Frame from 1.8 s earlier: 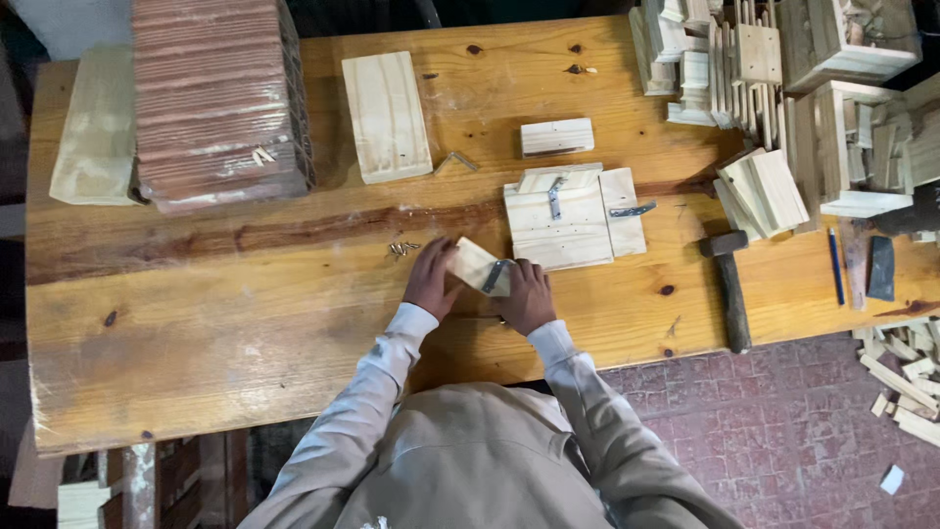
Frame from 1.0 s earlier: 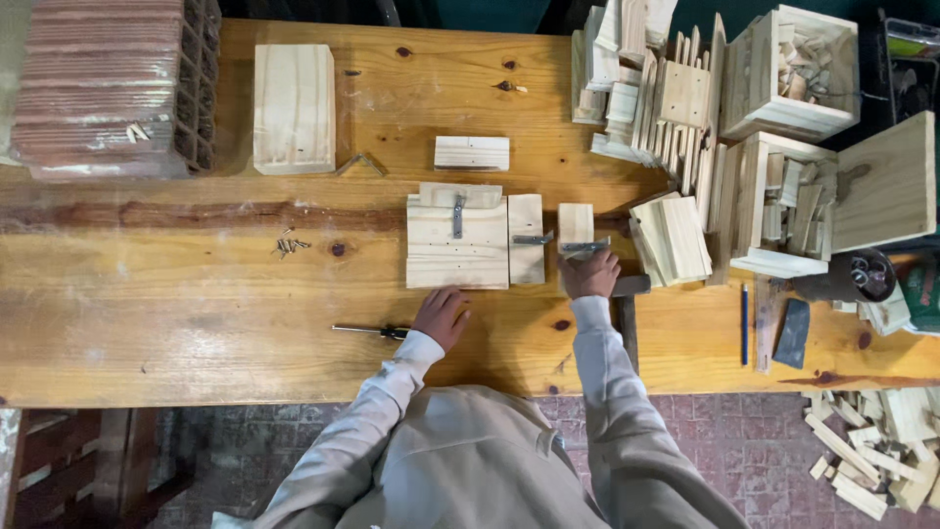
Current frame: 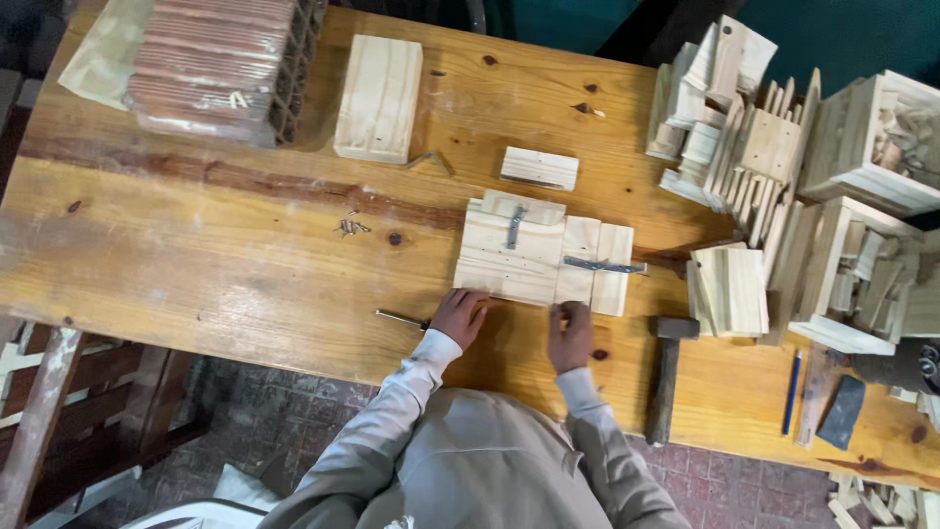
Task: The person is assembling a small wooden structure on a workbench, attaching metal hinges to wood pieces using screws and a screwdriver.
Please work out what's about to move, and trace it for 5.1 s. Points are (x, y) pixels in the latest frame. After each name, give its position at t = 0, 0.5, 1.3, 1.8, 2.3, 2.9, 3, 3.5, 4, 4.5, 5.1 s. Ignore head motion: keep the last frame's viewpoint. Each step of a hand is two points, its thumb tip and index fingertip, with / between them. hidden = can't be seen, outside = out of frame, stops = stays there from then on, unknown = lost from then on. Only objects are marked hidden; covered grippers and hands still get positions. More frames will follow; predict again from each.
small wood block with pilot holes: (539, 168) (539, 168) (533, 161) (567, 120) (428, 251) (384, 257) (380, 254) (373, 254) (373, 254) (373, 254) (381, 256)
metal L-bracket: (432, 157) (432, 157) (432, 157) (432, 157) (432, 157) (432, 157) (432, 157) (426, 158) (387, 227) (383, 256) (390, 255)
left hand: (486, 310)/(487, 299) (446, 274)/(448, 267) (479, 182)/(478, 175) (464, 183)/(464, 174) (390, 230)/(396, 230) (372, 261)/(365, 236) (369, 251)/(362, 227) (384, 231)/(380, 218) (382, 224)/(384, 204) (395, 241)/(400, 237) (397, 242)/(403, 237)
right hand: (559, 304)/(565, 305) (466, 277)/(471, 280) (550, 187)/(558, 147) (583, 162)/(598, 125) (452, 279)/(458, 238) (417, 280)/(418, 245) (410, 277)/(419, 237) (427, 182)/(432, 170) (408, 253)/(400, 241) (396, 286)/(392, 274) (388, 280)/(390, 268)

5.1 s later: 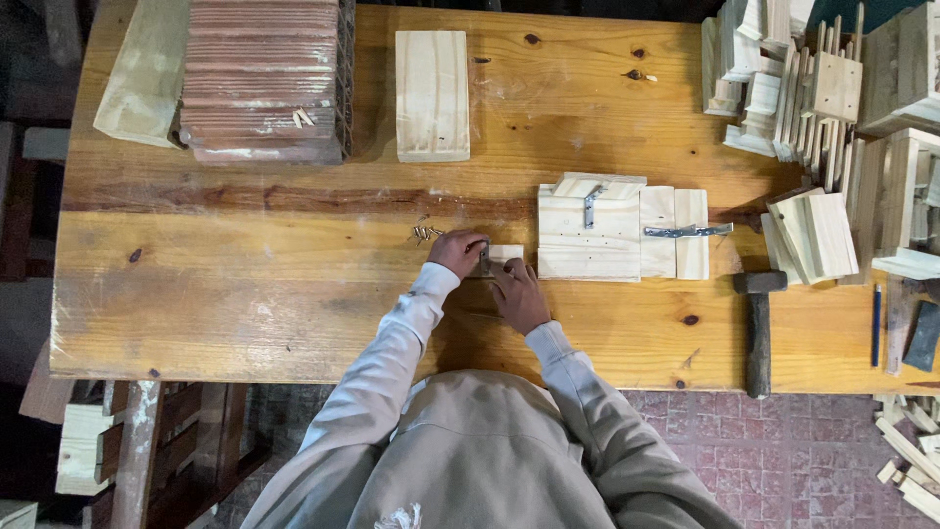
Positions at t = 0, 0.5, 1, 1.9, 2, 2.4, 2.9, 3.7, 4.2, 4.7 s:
small screw: hidden hidden hidden (438, 251) (462, 262) (495, 258) (487, 252) stops
left hand: (484, 243)/(488, 237) (482, 269)/(481, 241) (478, 268)/(476, 240) (433, 250)/(427, 249) (462, 265)/(456, 260) (484, 264)/(483, 254) (473, 260)/(474, 248) (480, 262)/(478, 250) stops
right hand: (491, 283)/(490, 270) (492, 285)/(488, 266) (496, 279)/(492, 260) (496, 272)/(493, 271) (489, 274)/(490, 263) (497, 260)/(496, 254) (492, 254)/(492, 250) (488, 251)/(495, 254) (538, 321)/(532, 309) (521, 322)/(521, 305)

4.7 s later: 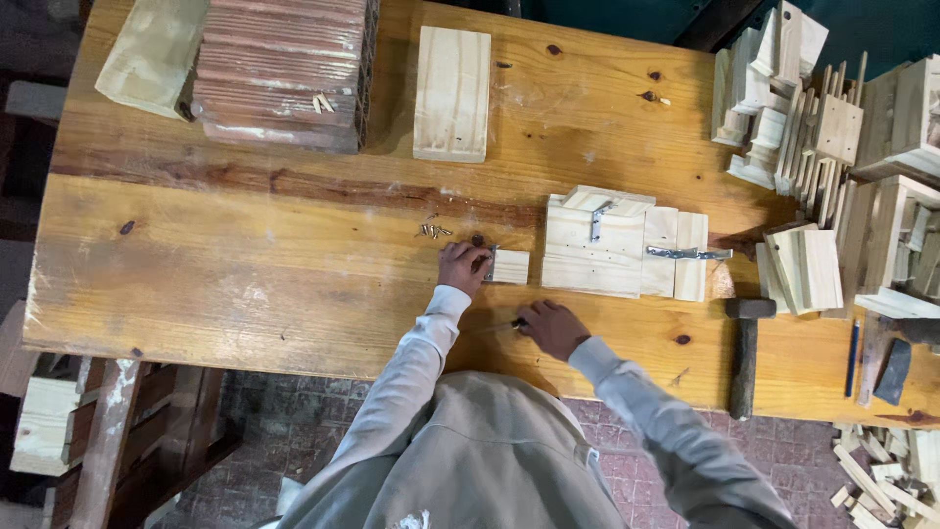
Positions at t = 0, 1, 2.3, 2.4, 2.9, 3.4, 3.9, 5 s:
black and yellow screwdriver: (519, 323) (515, 246) (502, 251) (502, 251) (505, 251) (514, 256) (499, 249) (506, 250)
right hand: (523, 329)/(524, 311) (541, 239)/(531, 238) (525, 259)/(515, 251) (525, 253)/(520, 250) (529, 254)/(519, 249) (519, 265)/(531, 235) (518, 253)/(526, 257) (531, 255)/(542, 257)

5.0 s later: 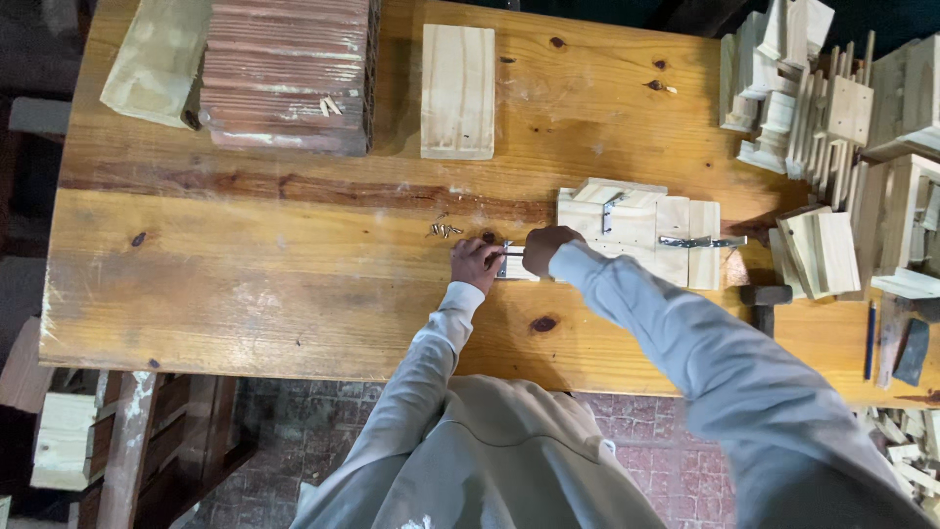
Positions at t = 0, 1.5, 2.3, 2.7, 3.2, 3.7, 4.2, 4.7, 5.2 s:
right hand: (541, 256)/(552, 257) (531, 255)/(533, 261) (537, 254)/(538, 260) (526, 257)/(529, 267) (523, 258)/(544, 271) (516, 248)/(519, 253) (520, 261)/(552, 273) (521, 249)/(524, 260) (529, 267)/(532, 266)

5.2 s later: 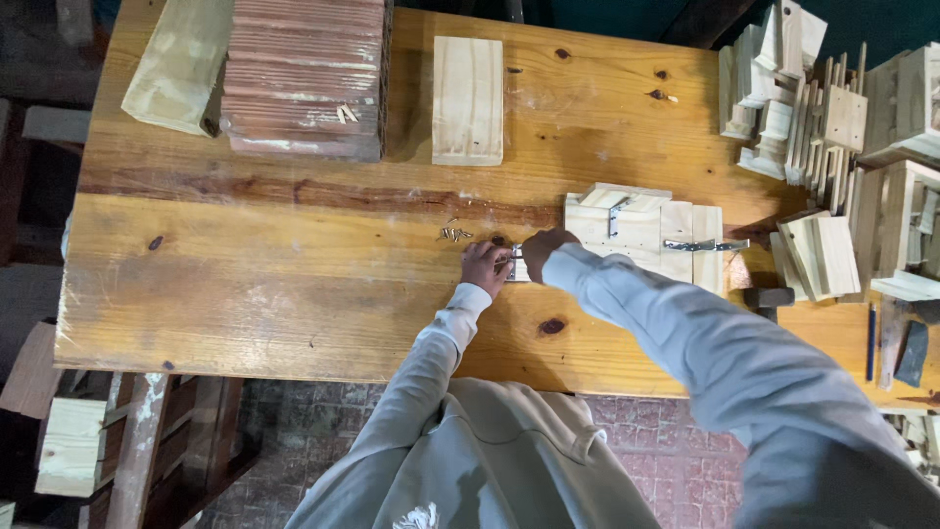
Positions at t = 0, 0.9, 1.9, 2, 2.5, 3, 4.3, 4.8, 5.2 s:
black and yellow screwdriver: (520, 257) (512, 257) (512, 257) (510, 260) (525, 261) (556, 275) (561, 287) (543, 272) (535, 272)
left hand: (513, 267)/(509, 255) (512, 267)/(509, 255) (513, 267)/(511, 256) (514, 268)/(509, 257) (514, 267)/(510, 256) (475, 244)/(470, 233) (513, 276)/(513, 271) stops
right hand: (537, 269)/(540, 268) (531, 255)/(530, 263) (530, 249)/(548, 253) (525, 259)/(531, 266) (547, 267)/(554, 266) (563, 274)/(579, 279) (572, 288)/(587, 291) (561, 272)/(559, 276) (558, 270)/(555, 277)

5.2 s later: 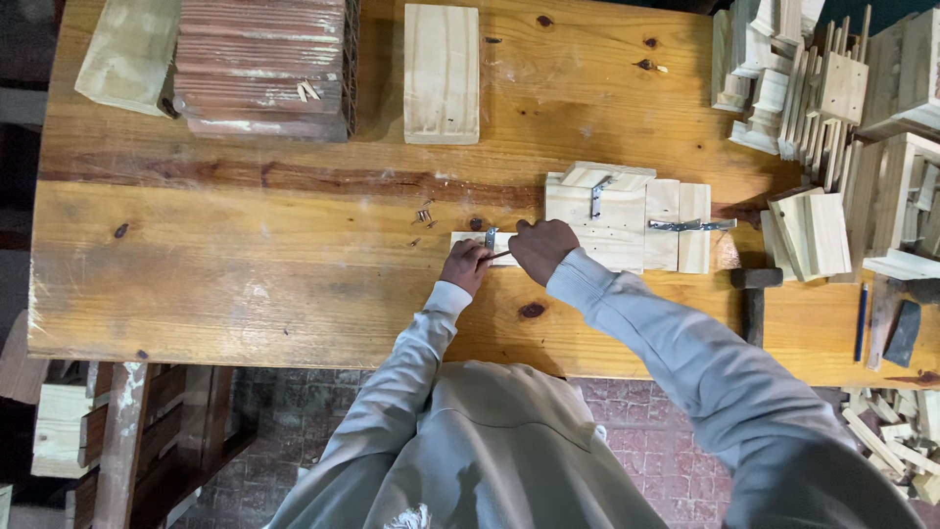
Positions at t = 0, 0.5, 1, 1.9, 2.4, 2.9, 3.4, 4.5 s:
right hand: (531, 250)/(529, 258) (513, 257)/(516, 268) (513, 265)/(518, 265) (521, 252)/(532, 246) (519, 254)/(521, 250) (530, 265)/(517, 256) (512, 267)/(532, 277) (506, 243)/(503, 237)

